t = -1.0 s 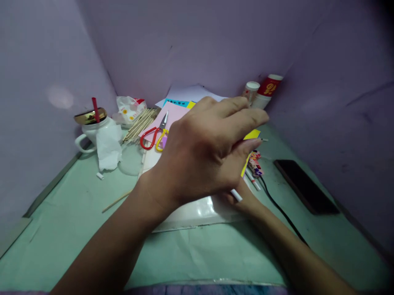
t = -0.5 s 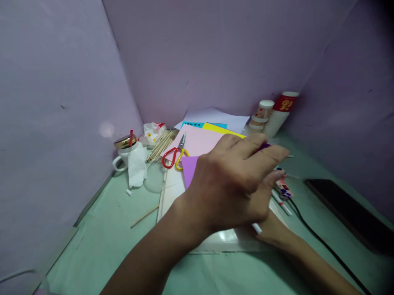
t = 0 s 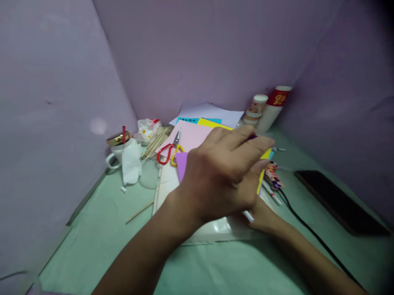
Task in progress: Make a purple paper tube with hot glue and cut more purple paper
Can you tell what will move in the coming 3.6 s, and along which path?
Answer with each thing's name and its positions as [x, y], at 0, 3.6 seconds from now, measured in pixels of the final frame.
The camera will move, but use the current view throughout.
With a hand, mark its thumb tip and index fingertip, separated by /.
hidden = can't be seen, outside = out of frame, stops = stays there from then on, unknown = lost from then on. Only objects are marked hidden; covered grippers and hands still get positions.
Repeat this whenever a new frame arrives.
white marker pen: [247, 216] [247, 166]
left hand: [261, 160]/[272, 144] [254, 155]/[269, 139]
right hand: [231, 205]/[220, 185] [225, 183]/[224, 186]

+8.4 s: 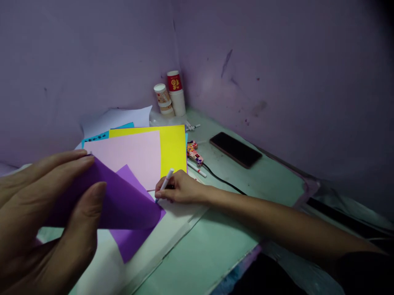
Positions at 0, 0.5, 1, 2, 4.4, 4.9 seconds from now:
white marker pen: [165, 184] [170, 188] [175, 196] [159, 274] [182, 168] [163, 197]
right hand: [155, 196]/[155, 197] [160, 200]/[160, 201] [163, 209]/[164, 211] [144, 261]/[134, 269] [169, 172]/[170, 159] [157, 203]/[148, 193]

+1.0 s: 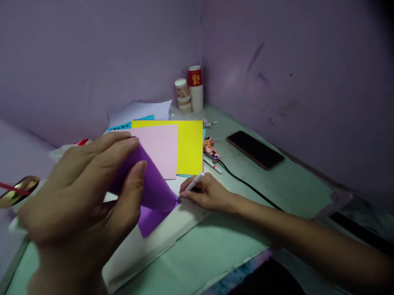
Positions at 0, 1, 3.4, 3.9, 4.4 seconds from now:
white marker pen: [192, 185] [176, 250] [201, 160] [181, 184] [186, 222]
right hand: [180, 196]/[180, 197] [162, 237]/[153, 242] [188, 162]/[190, 150] [174, 189]/[167, 179] [183, 216]/[167, 217]

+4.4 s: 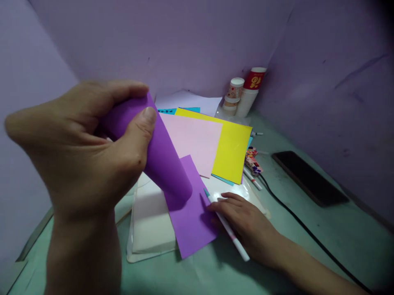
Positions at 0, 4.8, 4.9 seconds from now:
flat purple paper sheet: [192, 213] [201, 227] [201, 227]

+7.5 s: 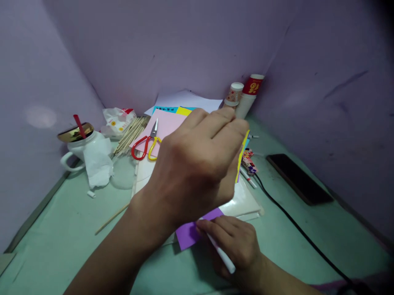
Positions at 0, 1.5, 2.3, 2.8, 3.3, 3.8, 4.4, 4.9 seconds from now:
purple paper tube: hidden hidden hidden hidden hidden [200, 147] [196, 152] [184, 164]
white marker pen: [220, 250] [269, 146] [310, 138] [275, 164] [271, 166] [267, 168] stops
right hand: [207, 237]/[197, 227] [255, 153]/[261, 135] [289, 139]/[283, 134] [281, 176]/[256, 162] [260, 168]/[258, 146] [241, 157]/[234, 143] [233, 164]/[228, 156] [217, 182]/[218, 165]

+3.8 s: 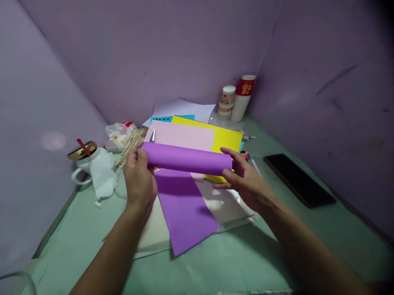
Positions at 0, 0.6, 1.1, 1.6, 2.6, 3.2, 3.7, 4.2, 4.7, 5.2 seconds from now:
purple paper tube: [187, 160] [186, 162] [174, 176] [173, 177] [173, 180] [132, 179] [103, 170] [102, 182] stops
flat purple paper sheet: [185, 210] [185, 210] [185, 210] [185, 210] [185, 210] [185, 210] [185, 210] [185, 210] [185, 203] [176, 179]
left hand: [143, 147]/[144, 141] [148, 174]/[143, 165] [163, 187]/[161, 187] [161, 183]/[160, 186] [166, 184]/[163, 180] [135, 177]/[128, 170] [110, 179]/[102, 184] [139, 183]/[133, 197] [169, 196]/[163, 204] [165, 184]/[162, 184]
right hand: [223, 168]/[222, 151] [218, 174]/[217, 165] [205, 192]/[209, 173] [202, 196]/[206, 178] [197, 211]/[194, 184] [200, 207]/[196, 187] [202, 190]/[201, 183] [205, 196]/[203, 186] [206, 193]/[204, 182] [205, 196]/[200, 182]

